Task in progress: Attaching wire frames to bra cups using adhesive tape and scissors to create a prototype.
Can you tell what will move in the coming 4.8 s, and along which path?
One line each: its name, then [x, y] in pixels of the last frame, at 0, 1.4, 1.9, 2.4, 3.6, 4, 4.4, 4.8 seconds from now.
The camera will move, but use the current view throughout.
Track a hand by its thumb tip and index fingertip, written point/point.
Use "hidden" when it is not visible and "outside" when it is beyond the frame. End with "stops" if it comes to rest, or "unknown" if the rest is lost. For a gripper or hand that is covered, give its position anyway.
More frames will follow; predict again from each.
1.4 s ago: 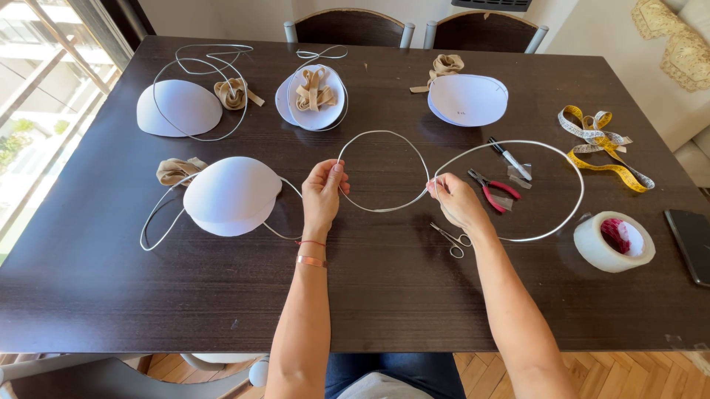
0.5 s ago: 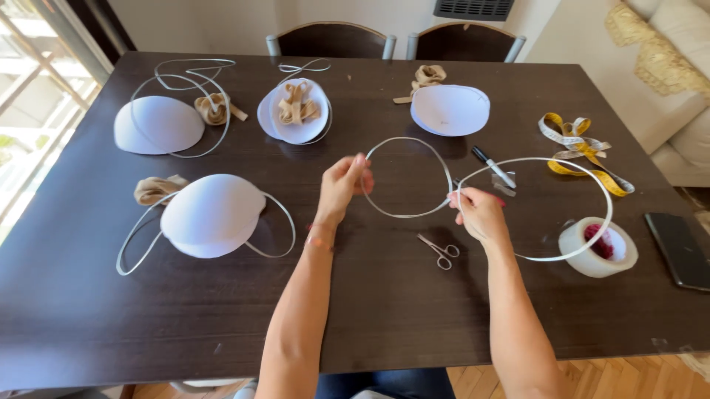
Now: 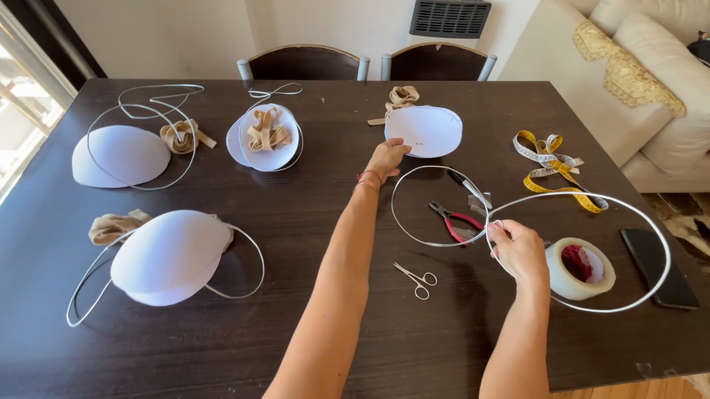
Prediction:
figure-eight wire frame: [489, 225] [527, 230] [532, 233] [494, 238] [448, 219] [444, 220] [440, 219] [438, 219]
white foam bra cup: [424, 131] [461, 143] [469, 149] [432, 210] [384, 220] [382, 221] stops
left hand: [410, 147]/[401, 141] [455, 183]/[458, 178] [464, 230]/[463, 191] [445, 295]/[437, 299] [325, 223]/[369, 215] [318, 225]/[362, 215] [322, 223]/[362, 217] [315, 223]/[357, 213]
right hand: [489, 227]/[486, 234] [517, 223]/[515, 223] [511, 223]/[505, 219] [467, 229]/[463, 229] [442, 225]/[440, 220] [436, 226]/[435, 220] stops

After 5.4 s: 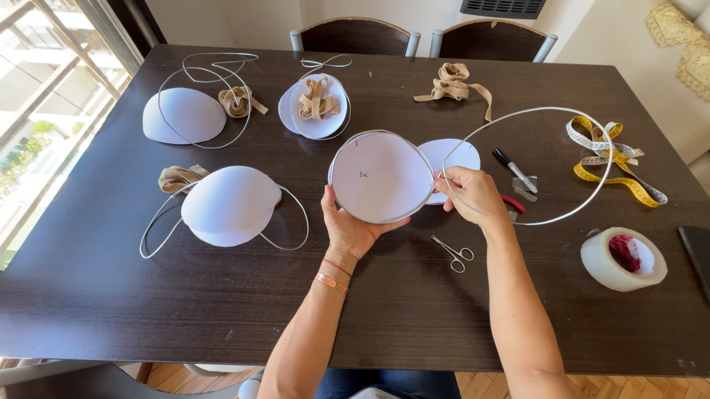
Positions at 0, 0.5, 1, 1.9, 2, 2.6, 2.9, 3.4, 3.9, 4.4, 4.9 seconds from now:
figure-eight wire frame: [442, 177] [441, 178] [440, 178] [437, 177] [437, 177] [439, 176] [440, 176] [441, 176] [436, 179] [430, 180] [435, 235]
white foam bra cup: [380, 176] [379, 176] [378, 173] [374, 173] [374, 173] [377, 169] [377, 168] [379, 167] [375, 170] [372, 166] [402, 192]
left hand: [328, 182]/[367, 175] [337, 181]/[363, 178] [340, 183]/[364, 174] [350, 188]/[355, 187] [349, 188]/[355, 186] [308, 201]/[348, 169] [323, 189]/[353, 169] [329, 186]/[355, 173] [337, 185]/[336, 167] [330, 174]/[332, 165] [361, 172]/[372, 157]
right hand: [438, 183]/[435, 181] [440, 183]/[436, 181] [437, 183]/[433, 179] [433, 179]/[429, 174] [434, 179]/[429, 173] [436, 180]/[433, 172] [437, 180]/[433, 172] [437, 180]/[433, 172] [433, 185]/[430, 177] [403, 198]/[433, 163] [390, 157]/[386, 123]

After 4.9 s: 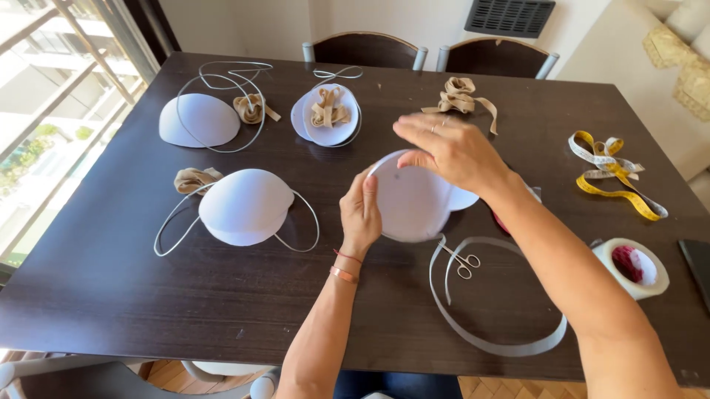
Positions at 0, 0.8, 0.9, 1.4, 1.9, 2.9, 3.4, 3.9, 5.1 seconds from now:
figure-eight wire frame: [442, 237] [438, 263] [440, 257] [409, 193] [434, 193] [446, 197] stops
white foam bra cup: [408, 196] [417, 212] [415, 211] [360, 173] [374, 177] [391, 181] stops
left hand: [370, 175]/[380, 161] [384, 180]/[395, 176] [383, 178]/[393, 173] [319, 175]/[319, 163] [332, 185]/[334, 176] [335, 174]/[376, 172] [332, 177]/[375, 171] [335, 175]/[374, 171] [342, 177]/[374, 174]
right hand: [399, 160]/[395, 128] [400, 164]/[404, 158] [398, 164]/[401, 154] [420, 206]/[432, 227] [415, 189]/[416, 192] [434, 198]/[438, 207] [441, 198]/[438, 204] stops

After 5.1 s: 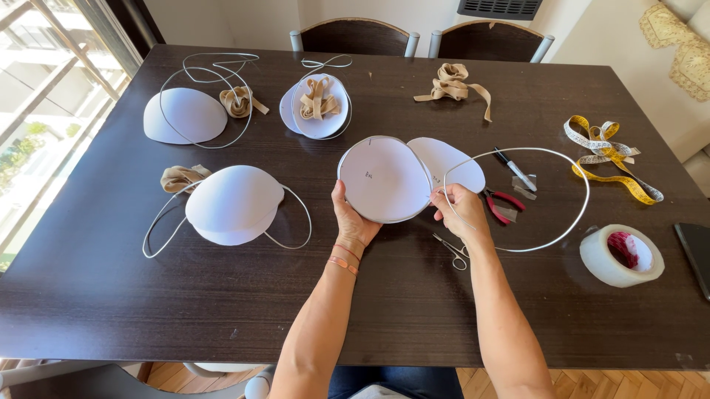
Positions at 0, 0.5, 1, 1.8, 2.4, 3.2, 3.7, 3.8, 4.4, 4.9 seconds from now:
left hand: [335, 173]/[368, 170] [330, 174]/[363, 165] [331, 173]/[365, 166] [329, 175]/[364, 168] [329, 173]/[366, 169] [341, 173]/[363, 170] [369, 181]/[365, 175] [375, 181]/[368, 175] [368, 181]/[366, 176] [361, 180]/[355, 174]

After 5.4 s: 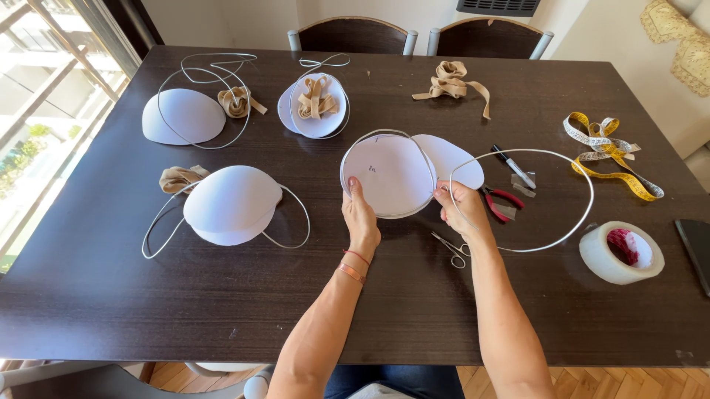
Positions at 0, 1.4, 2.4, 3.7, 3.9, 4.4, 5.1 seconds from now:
figure-eight wire frame: [445, 186] [450, 184] [451, 185] [441, 189] [435, 190] [432, 190] [430, 195]
white foam bra cup: [388, 174] [394, 167] [395, 166] [386, 182] [381, 185] [379, 185] [371, 200]
left hand: [351, 176]/[352, 173] [399, 204]/[384, 183] [399, 204]/[382, 183] [365, 166]/[363, 168] [359, 159]/[358, 172] [348, 157]/[352, 176] [312, 164]/[358, 158]
right hand: [439, 190]/[436, 187] [442, 188]/[440, 183] [445, 185]/[440, 185] [437, 196]/[435, 198] [433, 197]/[432, 199] [432, 196]/[428, 195] [425, 203]/[422, 200]

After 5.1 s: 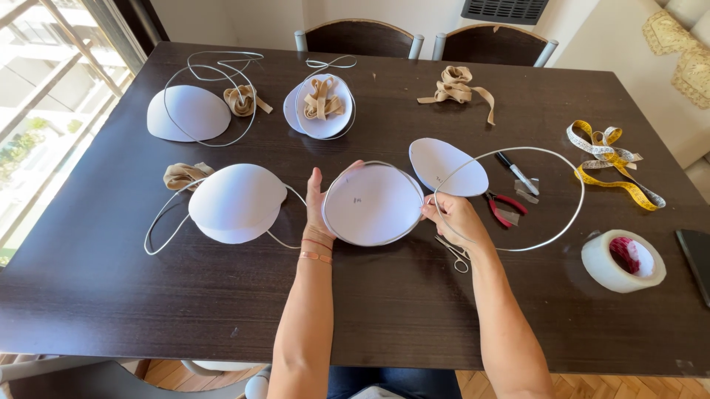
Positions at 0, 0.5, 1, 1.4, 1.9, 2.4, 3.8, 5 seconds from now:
figure-eight wire frame: [432, 201] [430, 201] [443, 195] [447, 194] [435, 199] [432, 200] [432, 201] [452, 194]
white foam bra cup: [373, 204] [375, 203] [387, 184] [390, 181] [377, 194] [377, 198] [376, 201] [394, 174]
left hand: [315, 167]/[360, 162] [327, 181]/[359, 176] [365, 184]/[363, 170] [346, 168]/[361, 164] [321, 172]/[356, 170] [353, 169]/[356, 169] [335, 178]/[362, 173] [380, 189]/[373, 168]
right hand: [427, 209]/[423, 206] [427, 210]/[424, 207] [435, 199]/[433, 199] [439, 197]/[436, 196] [431, 206]/[429, 203] [431, 208]/[429, 205] [429, 208]/[427, 205] [442, 195]/[438, 191]

